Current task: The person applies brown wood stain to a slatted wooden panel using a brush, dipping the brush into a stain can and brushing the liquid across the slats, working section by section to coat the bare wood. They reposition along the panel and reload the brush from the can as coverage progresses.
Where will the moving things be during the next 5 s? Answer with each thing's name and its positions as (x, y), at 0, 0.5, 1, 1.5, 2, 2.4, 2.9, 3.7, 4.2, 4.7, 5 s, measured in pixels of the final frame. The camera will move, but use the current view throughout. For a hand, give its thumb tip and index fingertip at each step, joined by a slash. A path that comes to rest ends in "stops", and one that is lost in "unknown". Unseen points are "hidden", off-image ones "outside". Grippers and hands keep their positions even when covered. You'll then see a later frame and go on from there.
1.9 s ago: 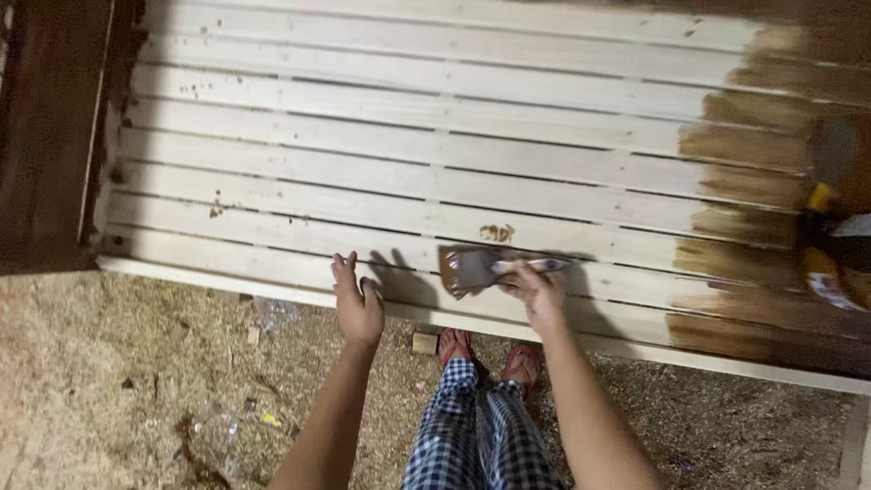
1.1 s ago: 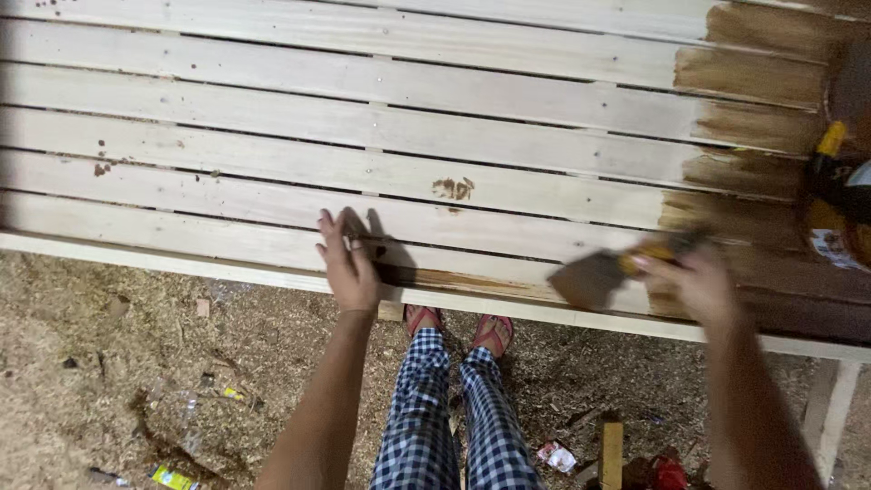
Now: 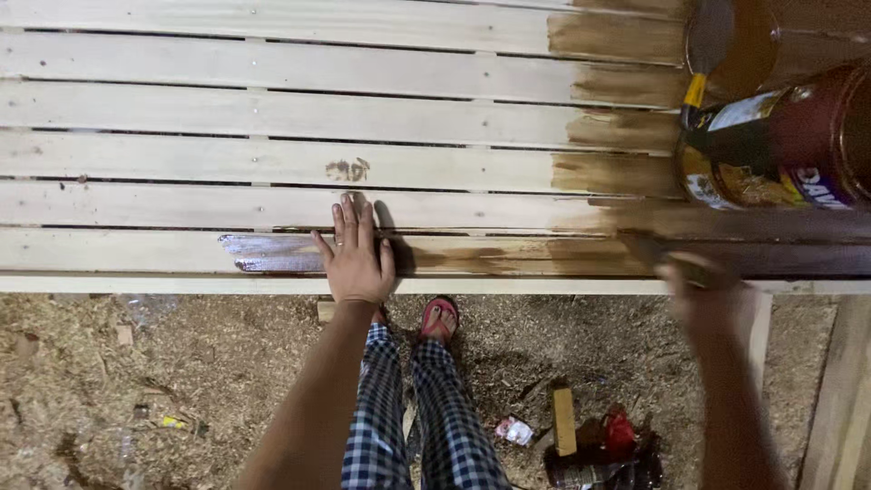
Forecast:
paintbrush with yellow and black handle: (672, 257) (527, 269) (620, 281) (535, 268) (508, 228) (606, 239) (425, 239) (250, 220) (492, 231) (204, 210) (283, 219)
left hand: (383, 243)/(361, 204) (368, 250)/(349, 210) (371, 253)/(355, 210) (369, 243)/(352, 204) (368, 242)/(352, 202) (369, 244)/(351, 202) (367, 243)/(349, 203) (130, 278)/(92, 245) (185, 238)/(157, 202) (75, 277)/(62, 243) (99, 269)/(78, 238)
right hand: (670, 270)/(671, 266) (546, 275)/(548, 268) (600, 304)/(615, 287) (550, 276)/(543, 264) (494, 226)/(498, 224) (611, 216)/(611, 219) (420, 219)/(420, 216) (234, 221)/(241, 222) (492, 208)/(496, 218) (187, 206)/(191, 213) (302, 175)/(309, 178)

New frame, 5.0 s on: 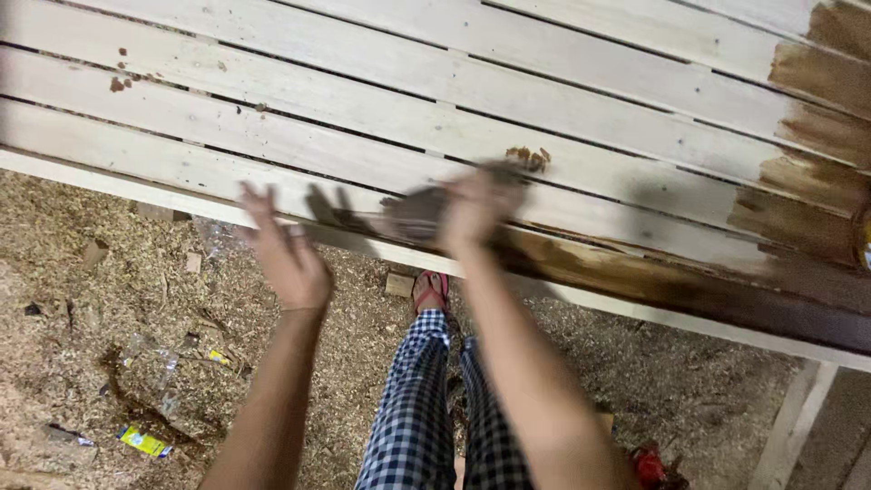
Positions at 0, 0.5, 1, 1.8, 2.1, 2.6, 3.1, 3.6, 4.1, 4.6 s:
paintbrush with yellow and black handle: (444, 203) (717, 290) (565, 232) outside outside outside outside outside outside (635, 209)
left hand: (288, 222)/(261, 183) (447, 213)/(435, 169) (467, 226)/(450, 185) (670, 284)/(649, 247) (658, 286)/(644, 247) (654, 287)/(647, 245) (670, 280)/(663, 238) (681, 275)/(667, 233) (518, 270)/(486, 236) (421, 255)/(391, 219)
right hand: (479, 162)/(480, 166) (805, 278)/(824, 281) (583, 218)/(585, 222) outside outside outside outside outside outside (673, 217)/(659, 218)

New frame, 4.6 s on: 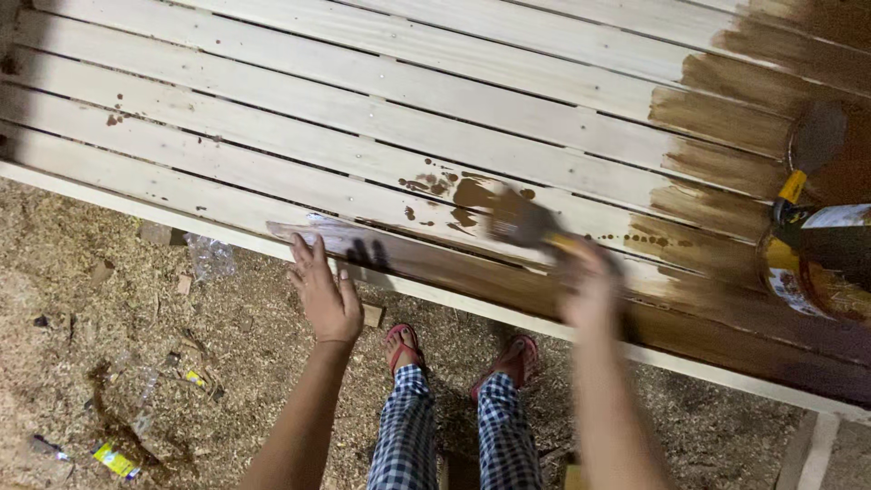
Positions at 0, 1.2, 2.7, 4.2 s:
paintbrush with yellow and black handle: (550, 235) (598, 268) (454, 221) (681, 348)
left hand: (342, 268)/(313, 234) (260, 225)/(235, 193) (248, 249)/(220, 220) (414, 261)/(403, 219)
right hand: (582, 243)/(574, 244) (639, 270)/(639, 267) (461, 237)/(477, 224) (659, 365)/(661, 364)

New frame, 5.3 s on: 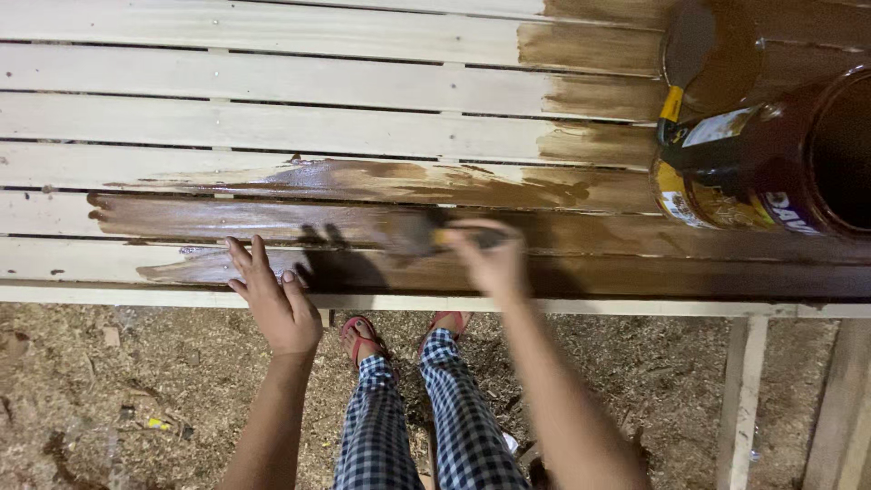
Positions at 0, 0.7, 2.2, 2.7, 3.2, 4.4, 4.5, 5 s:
paintbrush with yellow and black handle: (441, 237) (719, 295) (470, 225) (507, 207) (608, 187) (472, 186) (533, 184) (322, 199)
left hand: (288, 270)/(252, 234) (370, 244)/(348, 209) (389, 256)/(358, 215) (391, 254)/(354, 212) (398, 251)/(363, 209) (399, 252)/(367, 209) (399, 250)/(369, 208) (269, 268)/(219, 259)
right hand: (453, 234)/(456, 230) (730, 312)/(746, 306) (444, 265)/(444, 240) (481, 256)/(483, 232) (603, 206)/(607, 191) (474, 220)/(470, 202) (534, 214)/(535, 195) (319, 249)/(302, 214)

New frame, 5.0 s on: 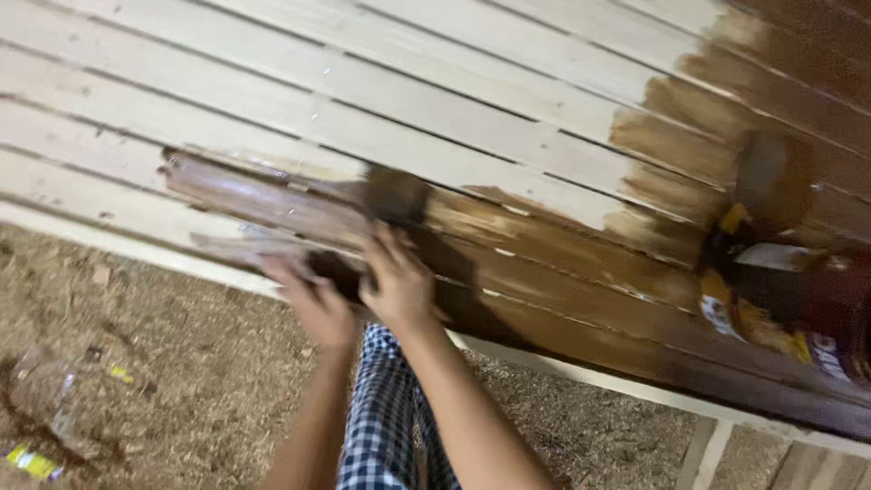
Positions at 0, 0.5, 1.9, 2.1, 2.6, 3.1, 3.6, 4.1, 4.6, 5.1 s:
paintbrush with yellow and black handle: (389, 226) (544, 303) (345, 146) (486, 214) (306, 130) (343, 164) (435, 168) (450, 173) (439, 173) (292, 119)
left hand: (318, 277)/(271, 255) (303, 234)/(255, 199) (311, 231)/(269, 194) stops
right hand: (371, 271)/(368, 236) (530, 328)/(537, 311) (351, 156)/(369, 146) (498, 215)/(511, 209) (314, 139)/(320, 129) (356, 173)/(361, 163) (449, 182)/(455, 182) (490, 201)/(482, 192) (453, 191)/(458, 186) (323, 149)/(305, 123)

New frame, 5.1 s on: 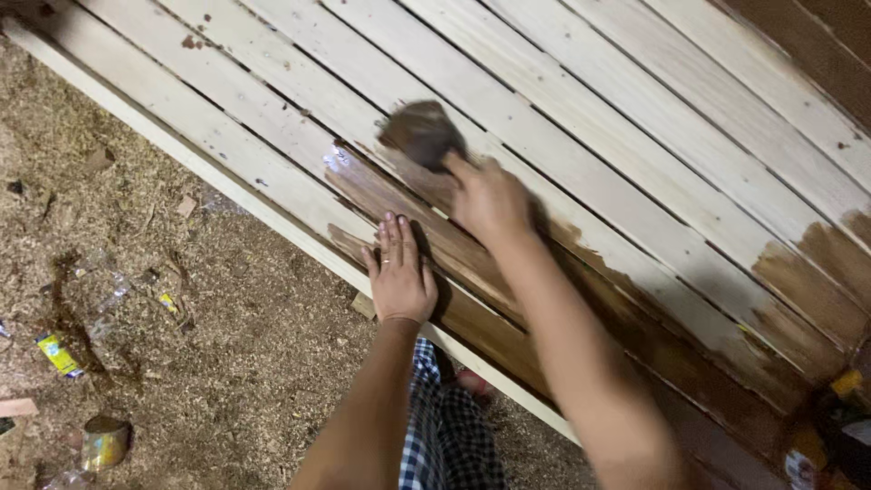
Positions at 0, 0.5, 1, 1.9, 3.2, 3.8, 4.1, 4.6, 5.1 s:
paintbrush with yellow and black handle: (444, 155) (553, 234) (607, 269) (663, 368) (583, 350) (683, 383) (624, 371) (659, 394) (734, 431)
left hand: (424, 262)/(401, 216) (426, 267)/(406, 220) (419, 271)/(399, 223) (402, 264)/(381, 218) (494, 330)/(489, 283) stops
right hand: (461, 190)/(455, 162) (561, 270)/(563, 248) (609, 301)/(612, 277) (616, 382)/(607, 410) (566, 389)/(581, 367) (670, 412)/(684, 398) (614, 397)/(624, 387) (654, 419)/(663, 415) (696, 443)/(712, 450)

